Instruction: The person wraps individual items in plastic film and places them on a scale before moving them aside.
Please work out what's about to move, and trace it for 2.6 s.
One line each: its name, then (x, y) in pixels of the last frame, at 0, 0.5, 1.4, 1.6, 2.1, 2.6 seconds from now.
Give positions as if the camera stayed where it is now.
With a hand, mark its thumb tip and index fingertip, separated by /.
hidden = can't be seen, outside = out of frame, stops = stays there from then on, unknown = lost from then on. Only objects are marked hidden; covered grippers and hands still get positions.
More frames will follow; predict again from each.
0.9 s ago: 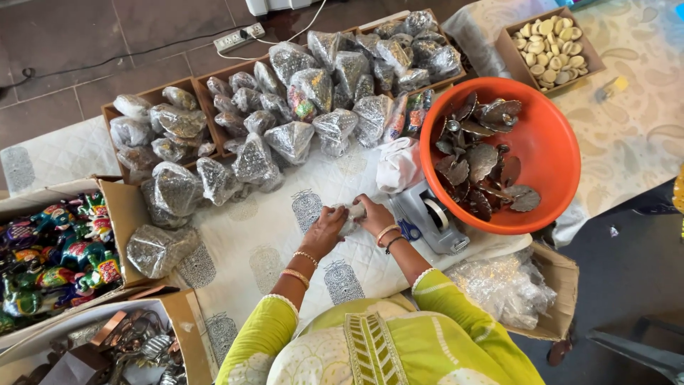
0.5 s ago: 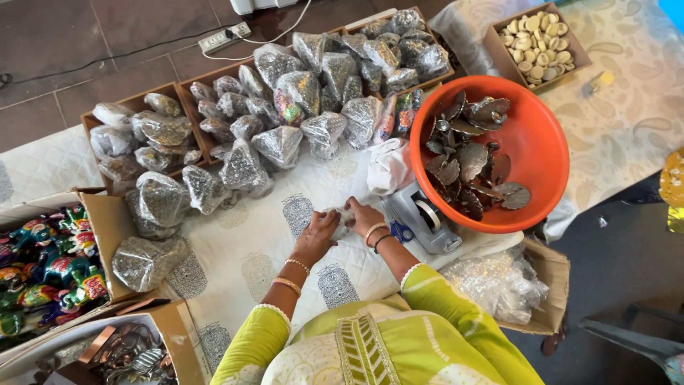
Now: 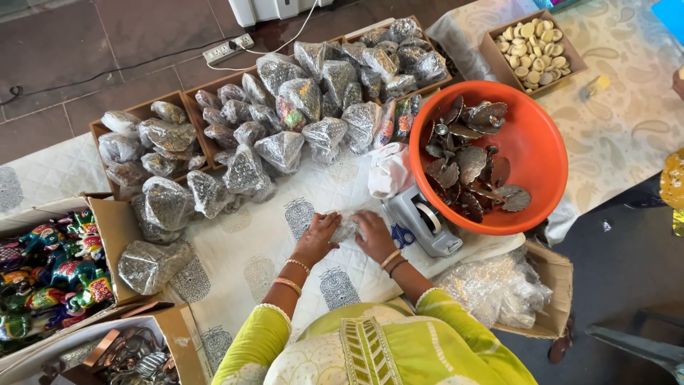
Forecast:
left hand: (338, 249)/(340, 216) (341, 244)/(336, 213) (345, 231)/(347, 229) (349, 231)/(350, 223) (359, 242)/(349, 225) (337, 240)/(332, 223)
right hand: (354, 232)/(354, 214) (348, 231)/(343, 218) (360, 233)/(356, 227) (364, 229)/(359, 225) (359, 232)/(358, 218) (355, 244)/(350, 228)

